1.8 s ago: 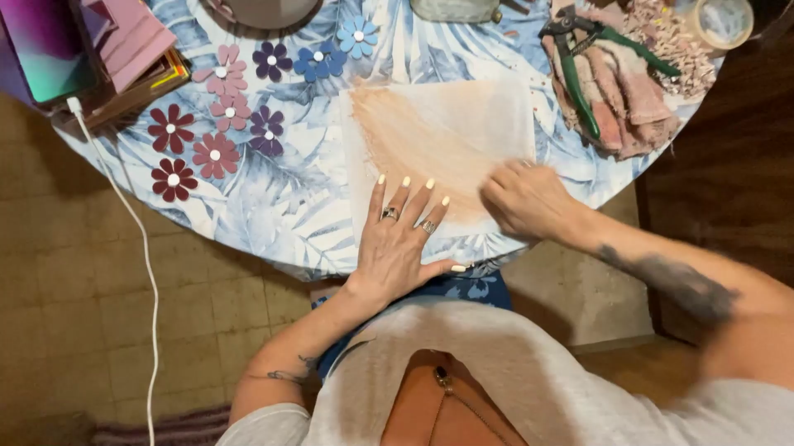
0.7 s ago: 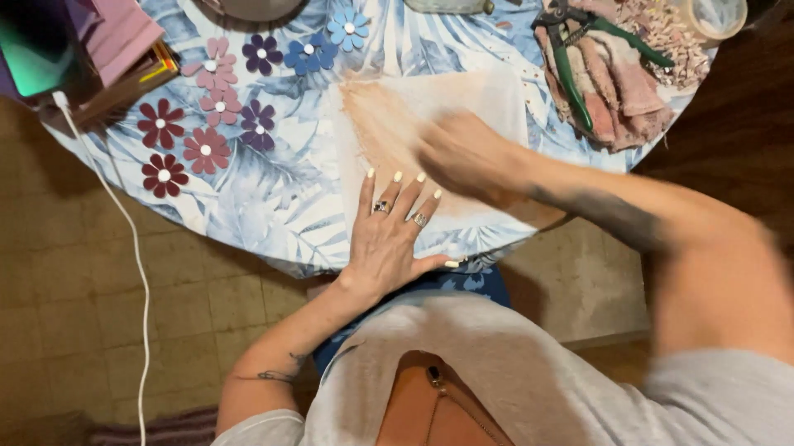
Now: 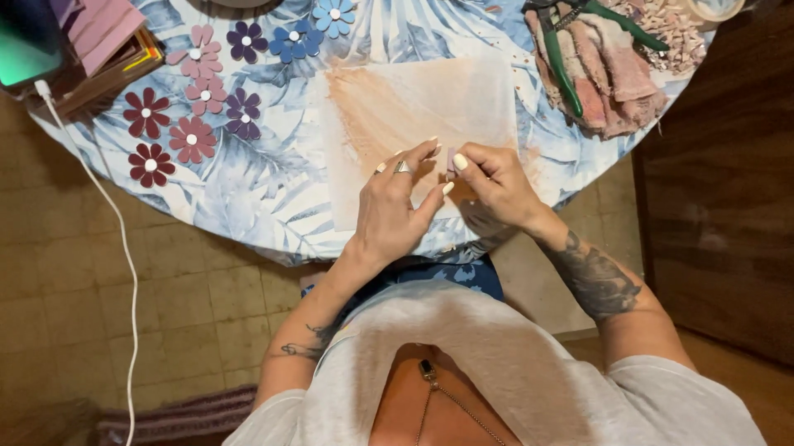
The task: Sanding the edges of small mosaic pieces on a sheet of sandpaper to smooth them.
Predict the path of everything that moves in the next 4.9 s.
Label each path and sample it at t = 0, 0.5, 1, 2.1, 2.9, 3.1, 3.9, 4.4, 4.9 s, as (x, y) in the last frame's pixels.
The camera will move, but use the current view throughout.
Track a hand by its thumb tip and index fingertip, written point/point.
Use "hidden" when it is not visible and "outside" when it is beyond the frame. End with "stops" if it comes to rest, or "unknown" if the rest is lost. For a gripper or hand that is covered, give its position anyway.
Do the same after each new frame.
small mauve petal-shaped mosaic tile: (452, 159) (441, 162) (454, 168) hidden hidden hidden hidden (437, 164) (436, 171)
left hand: (446, 188)/(435, 143) (441, 180)/(442, 148) (437, 196)/(430, 163) (429, 245)/(412, 190) (431, 246)/(414, 187) (434, 249)/(412, 187) (433, 252)/(412, 190) (435, 184)/(429, 155) (434, 180)/(438, 166)
right hand: (452, 160)/(456, 180) (439, 157)/(446, 183) (450, 171)/(460, 177) (398, 153)/(405, 150) (365, 74)/(377, 80) (441, 188)/(444, 178) (508, 188)/(519, 186) (436, 157)/(444, 178) (441, 165)/(452, 177)

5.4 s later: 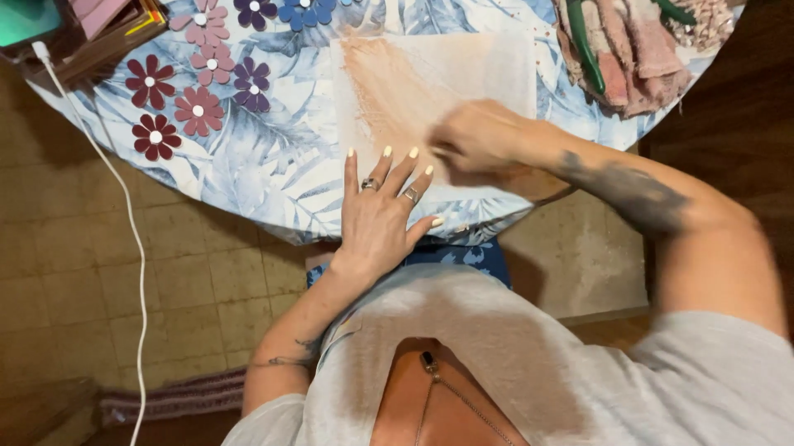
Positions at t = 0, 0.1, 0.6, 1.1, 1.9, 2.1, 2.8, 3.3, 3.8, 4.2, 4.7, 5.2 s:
small mauve petal-shaped mosaic tile: hidden hidden hidden hidden hidden hidden (449, 142) (452, 150) (445, 162) (448, 158) hidden hidden
left hand: (437, 215)/(429, 173) (437, 220)/(429, 173) (435, 226)/(429, 175) (441, 231)/(427, 175) (438, 235)/(428, 176) (440, 223)/(425, 175) (452, 161)/(442, 140) (447, 162)/(451, 144) (441, 144)/(452, 165) (414, 157)/(421, 147) (421, 198)/(421, 163) (426, 198)/(419, 166)
right hand: (441, 156)/(448, 152) (405, 97)/(403, 111) (502, 197)/(503, 186) (435, 154)/(443, 141) (505, 185)/(507, 174) (501, 143)/(512, 136) (447, 135)/(445, 152) (457, 143)/(459, 161) (443, 163)/(450, 186) (451, 155)/(458, 180) (392, 82)/(410, 105) (467, 177)/(477, 174)

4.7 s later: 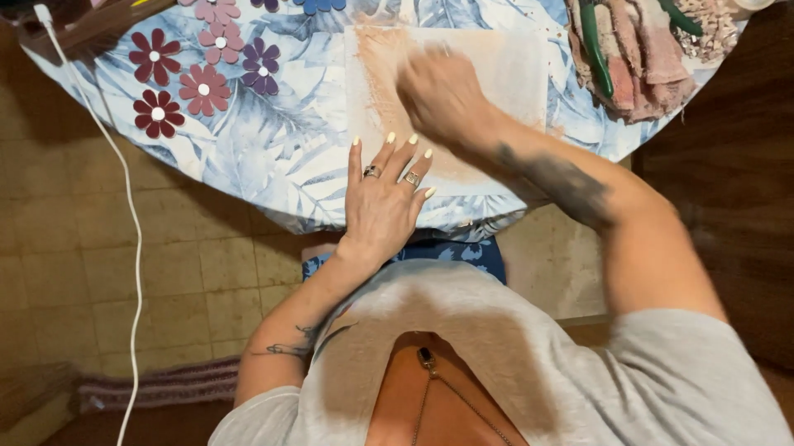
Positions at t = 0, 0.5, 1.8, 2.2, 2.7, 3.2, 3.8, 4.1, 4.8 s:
small mauve petal-shaped mosaic tile: hidden hidden (454, 141) (452, 139) (450, 136) (448, 134) (445, 162) (453, 159) hidden
left hand: (427, 190)/(429, 155) (432, 190)/(427, 157) (449, 150)/(450, 137) (441, 198)/(438, 164) (445, 204)/(438, 166) (450, 167)/(443, 113) (458, 169)/(466, 146) (457, 172)/(461, 145) (438, 205)/(436, 163)
right hand: (404, 72)/(419, 96) (473, 171)/(484, 169) (461, 139)/(472, 155) (472, 157)/(484, 157) (485, 158)/(495, 156) (452, 133)/(438, 148) (446, 155)/(446, 168) (461, 145)/(442, 161) (396, 69)/(410, 84)

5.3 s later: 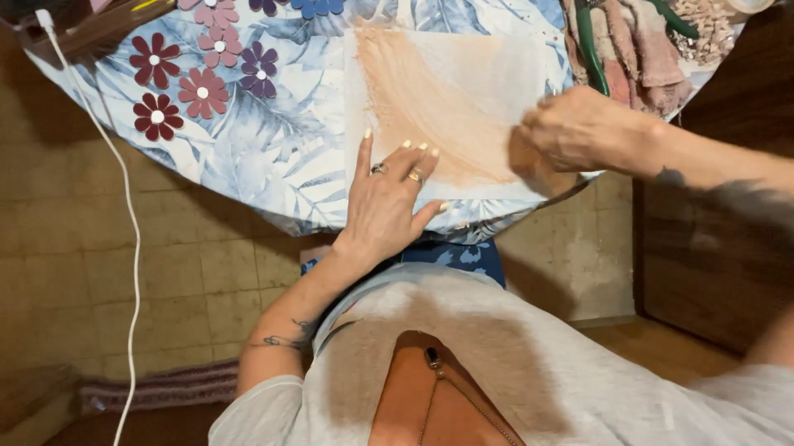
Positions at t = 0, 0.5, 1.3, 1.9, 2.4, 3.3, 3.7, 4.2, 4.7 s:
left hand: (445, 202)/(434, 157) (454, 168)/(457, 135) (457, 175)/(455, 141) (446, 171)/(454, 128) (448, 175)/(450, 142) (446, 170)/(436, 154) (441, 169)/(441, 167) (446, 196)/(433, 154) (447, 209)/(436, 160)
right hand: (555, 145)/(553, 147) (452, 144)/(456, 172) (462, 143)/(451, 179) (439, 158)/(445, 180) (440, 175)/(450, 182) (451, 145)/(451, 168) (445, 153)/(444, 170) (452, 108)/(451, 114) (511, 112)/(518, 116)

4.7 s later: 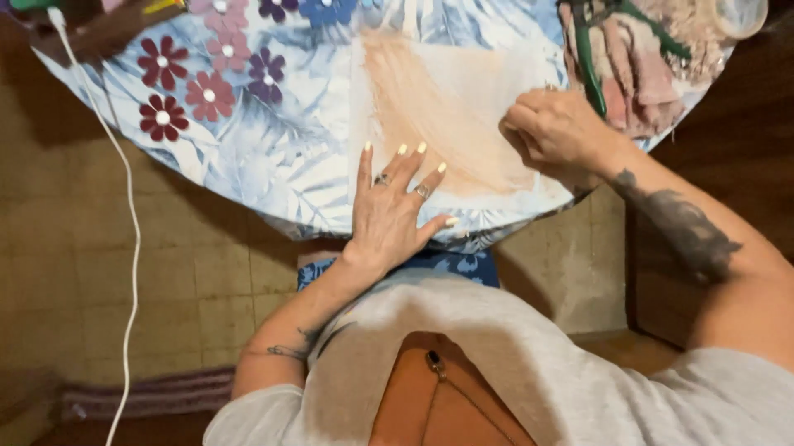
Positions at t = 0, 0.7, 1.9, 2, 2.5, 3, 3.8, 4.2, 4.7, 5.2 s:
left hand: (450, 217)/(441, 169) (449, 222)/(441, 170) (451, 222)/(442, 169) (452, 225)/(443, 169) (453, 224)/(442, 171) (451, 224)/(441, 171) (438, 144)/(449, 120) (432, 138)/(444, 119) (437, 145)/(447, 130) (458, 201)/(452, 168)
right hand: (514, 124)/(521, 128) (476, 110)/(482, 118) (478, 117)/(482, 121) (459, 107)/(466, 108) (519, 113)/(520, 118) (401, 102)/(422, 108) (456, 121)/(447, 145) (464, 129)/(446, 143) (457, 128)/(448, 148) (478, 144)/(486, 145)

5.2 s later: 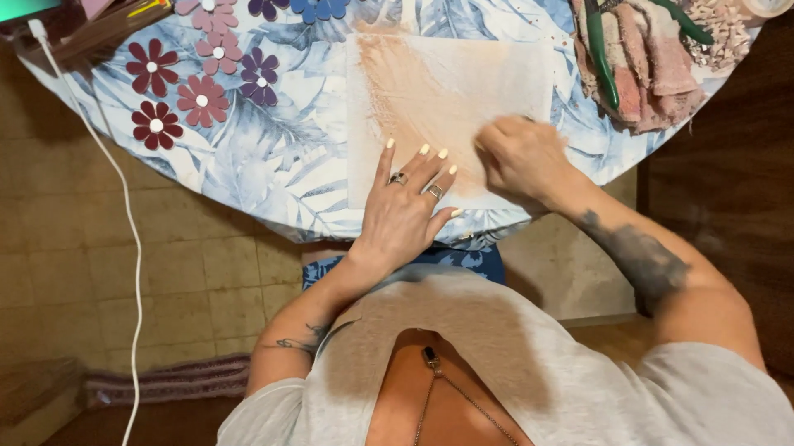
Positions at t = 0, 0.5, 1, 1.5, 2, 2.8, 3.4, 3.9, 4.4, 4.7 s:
small mauve petal-shaped mosaic tile: (442, 139) (432, 133) (455, 169) (452, 162) (451, 157) (364, 129) hidden hidden outside outside
left hand: (460, 206)/(454, 173) (429, 172)/(404, 124) (452, 173)/(453, 142) (452, 171)/(450, 144) (451, 167)/(446, 145) (364, 139)/(362, 134) (259, 110)/(238, 93) (269, 128)/(265, 127) (232, 176)/(281, 106) (267, 181)/(349, 105)
right hand: (481, 146)/(490, 146) (427, 113)/(431, 138) (446, 154)/(450, 168) (455, 151)/(448, 177) (450, 150)/(455, 165) (370, 115)/(384, 121) outside/(231, 3) outside (277, 140)/(220, 98) (365, 174)/(333, 102)

